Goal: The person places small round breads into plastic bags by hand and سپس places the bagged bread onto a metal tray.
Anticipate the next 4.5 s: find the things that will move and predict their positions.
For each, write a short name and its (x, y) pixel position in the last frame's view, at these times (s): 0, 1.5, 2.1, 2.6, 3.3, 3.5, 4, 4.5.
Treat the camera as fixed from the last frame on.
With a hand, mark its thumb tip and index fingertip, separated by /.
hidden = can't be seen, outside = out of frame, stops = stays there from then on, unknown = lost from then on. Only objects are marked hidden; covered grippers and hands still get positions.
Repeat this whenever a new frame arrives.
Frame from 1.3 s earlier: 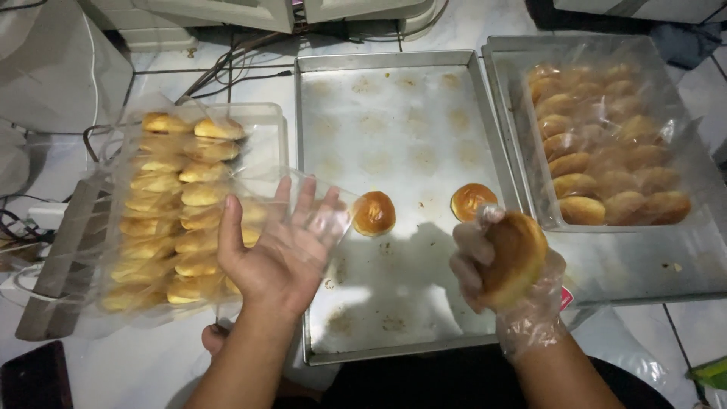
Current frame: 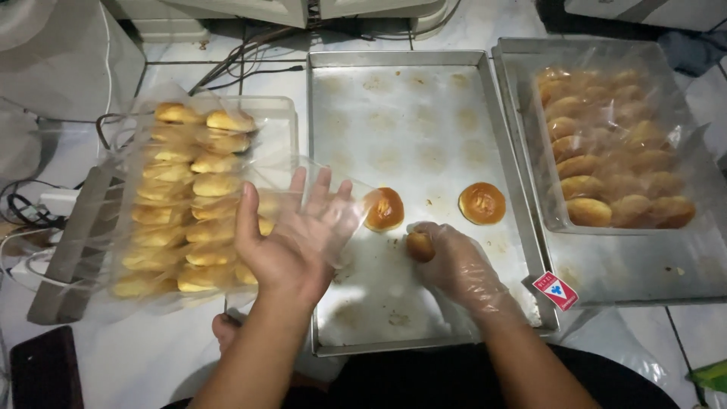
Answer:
round golden bread bun: (420, 245) (407, 254) (402, 248) (411, 246) (408, 243) (411, 242) (427, 221) (464, 235)
right hand: (428, 274)/(410, 238) (398, 269)/(397, 249) (393, 270)/(397, 250) (415, 262)/(404, 244) (416, 263)/(403, 241) (413, 263)/(405, 235) (442, 222)/(437, 211) (474, 200)/(438, 213)

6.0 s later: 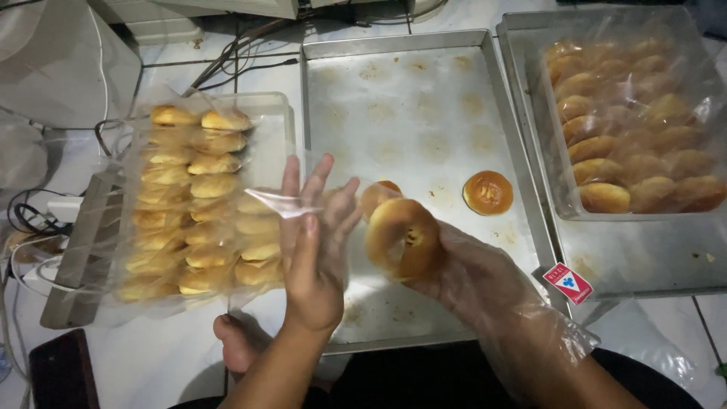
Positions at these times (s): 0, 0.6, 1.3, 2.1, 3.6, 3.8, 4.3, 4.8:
round golden bread bun: (404, 240) (412, 225) (413, 228) (422, 234) stops
clear plastic bag: (309, 218) (347, 188) (364, 187) (378, 208) (396, 208) (391, 205) (403, 204) (401, 209)
left hand: (310, 218)/(295, 160) (334, 207)/(314, 172) (367, 220)/(352, 176) (379, 228)/(378, 196) (384, 233)/(396, 217) (391, 229)/(403, 212) (399, 242)/(410, 223) (404, 248)/(416, 234)
right hand: (442, 239)/(404, 220) (451, 228)/(410, 203) (450, 223)/(412, 203) (459, 220)/(418, 211) (487, 213)/(422, 207) (485, 214)/(419, 204) (498, 210)/(423, 201) (512, 207)/(424, 202)

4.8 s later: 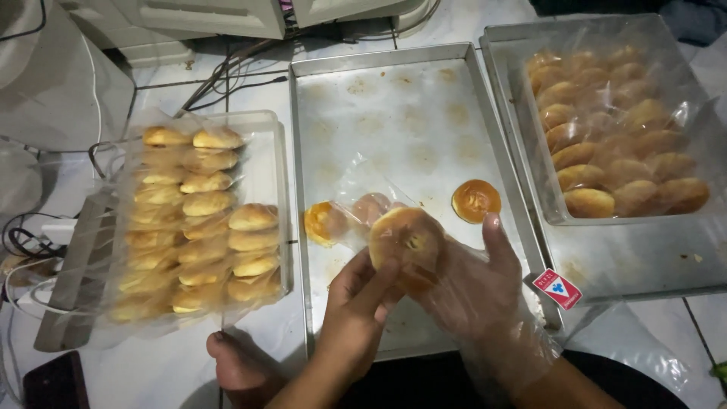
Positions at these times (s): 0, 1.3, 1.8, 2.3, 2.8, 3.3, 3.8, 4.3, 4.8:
round golden bread bun: (407, 249) (389, 272) (387, 274) (385, 269) stops
clear plastic bag: (386, 225) (375, 250) (374, 250) (373, 246) (374, 247) (372, 246) (373, 247) stops
left hand: (391, 263)/(404, 249) (390, 273)/(393, 248) (385, 272)/(391, 244) (384, 266)/(389, 237) (385, 271)/(390, 244) (384, 267)/(394, 246) (396, 279)/(404, 256) (373, 273)/(386, 239) (374, 263)/(388, 238)
right hand: (492, 220)/(407, 218) (463, 238)/(380, 246) (465, 239)/(385, 251) (461, 235)/(388, 238) (459, 238)/(385, 245) (460, 233)/(380, 242) (464, 232)/(383, 244) (468, 228)/(383, 237) (469, 233)/(392, 249)

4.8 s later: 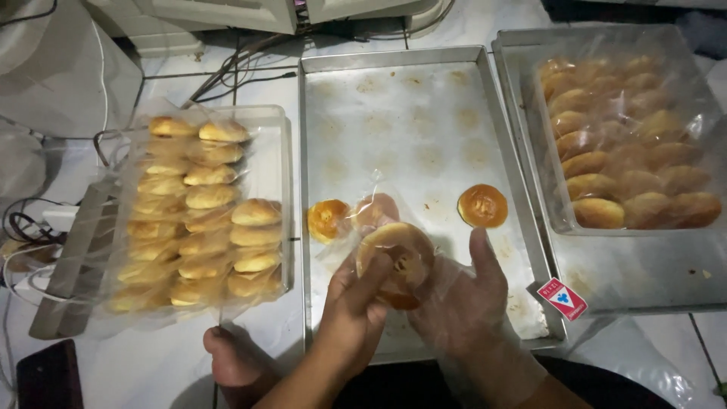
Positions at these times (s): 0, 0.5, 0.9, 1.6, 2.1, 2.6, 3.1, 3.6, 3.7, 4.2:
round golden bread bun: (395, 265) (387, 271) (385, 266) (386, 265) (385, 268) (387, 263) (398, 264) (409, 259) (411, 256) (427, 246)
clear plastic bag: (387, 244) (383, 252) (381, 250) (385, 254) (384, 257) (386, 255) (397, 256) (408, 253) (410, 250) (425, 241)
left hand: (383, 259)/(397, 235) (395, 267)/(408, 248) (397, 272)/(403, 253) (413, 291)/(407, 243) (416, 286)/(414, 238) (419, 287)/(419, 237) (384, 278)/(401, 245) (350, 234)/(380, 212) (349, 230)/(378, 207) (371, 234)/(380, 232)
right hand: (480, 233)/(401, 246) (470, 238)/(388, 247) (465, 234)/(382, 241) (468, 229)/(391, 233) (469, 234)/(426, 244) (473, 227)/(418, 242) (478, 222)/(397, 233) (483, 223)/(407, 228) (485, 222)/(408, 224) (499, 207)/(428, 210)

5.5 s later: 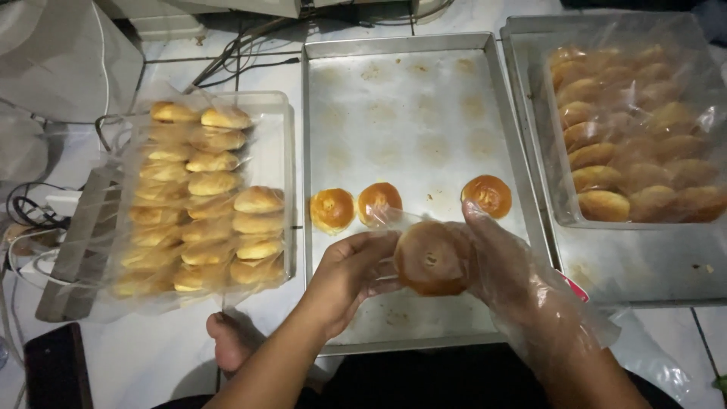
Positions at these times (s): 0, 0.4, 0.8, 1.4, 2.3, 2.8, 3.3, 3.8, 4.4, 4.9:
round golden bread bun: (434, 258) (438, 256) (438, 250) (431, 248) (413, 234) (415, 237) (399, 236) (371, 247) (369, 246) (366, 244)
clear plastic bag: (427, 252) (427, 252) (423, 248) (416, 243) (407, 228) (404, 230) (383, 225) (362, 224) (361, 224) (356, 223)
left hand: (390, 238)/(401, 238) (404, 257)/(413, 246) (392, 249)/(400, 239) (406, 258)/(412, 246) (390, 246)/(396, 221) (387, 238)/(394, 225) (293, 217)/(374, 207) (358, 241)/(367, 224) (357, 234)/(372, 219) (350, 228)/(364, 218)
right hand: (475, 200)/(433, 220) (470, 209)/(428, 232) (467, 218)/(432, 216) (484, 216)/(445, 211) (506, 207)/(475, 207) (486, 210)/(448, 218) (462, 217)/(422, 223) (429, 251)/(396, 257) (429, 252)/(391, 252) (426, 284)/(412, 251)

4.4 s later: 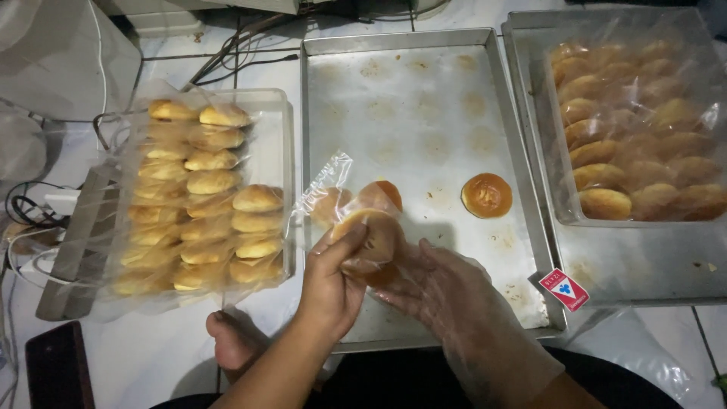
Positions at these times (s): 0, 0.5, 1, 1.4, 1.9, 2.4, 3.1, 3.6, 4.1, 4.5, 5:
round golden bread bun: (368, 245) (365, 243) (366, 241) (363, 240) (366, 240) (368, 238) (376, 234) (388, 226) (389, 217) (390, 218) (393, 222)
clear plastic bag: (359, 224) (355, 223) (352, 221) (347, 220) (349, 220) (355, 219) (361, 215) (374, 210) (377, 207) (377, 209) (380, 213)
left hand: (356, 233)/(370, 218) (349, 227)/(363, 218) (346, 224)/(361, 213) (348, 227)/(360, 216) (359, 229)/(366, 217) (363, 229)/(373, 218) (369, 233)/(381, 222) (380, 232)/(387, 216) (389, 228)/(387, 226) (392, 227)/(388, 214) (396, 229)/(388, 230)
right hand: (428, 251)/(390, 252) (425, 284)/(410, 251) (433, 248)/(394, 252) (437, 250)/(401, 257) (442, 249)/(397, 258) (445, 248)/(398, 260) (448, 245)/(402, 251) (453, 241)/(413, 242) (456, 218)/(422, 221) (466, 222)/(428, 222) (463, 228)/(425, 228)

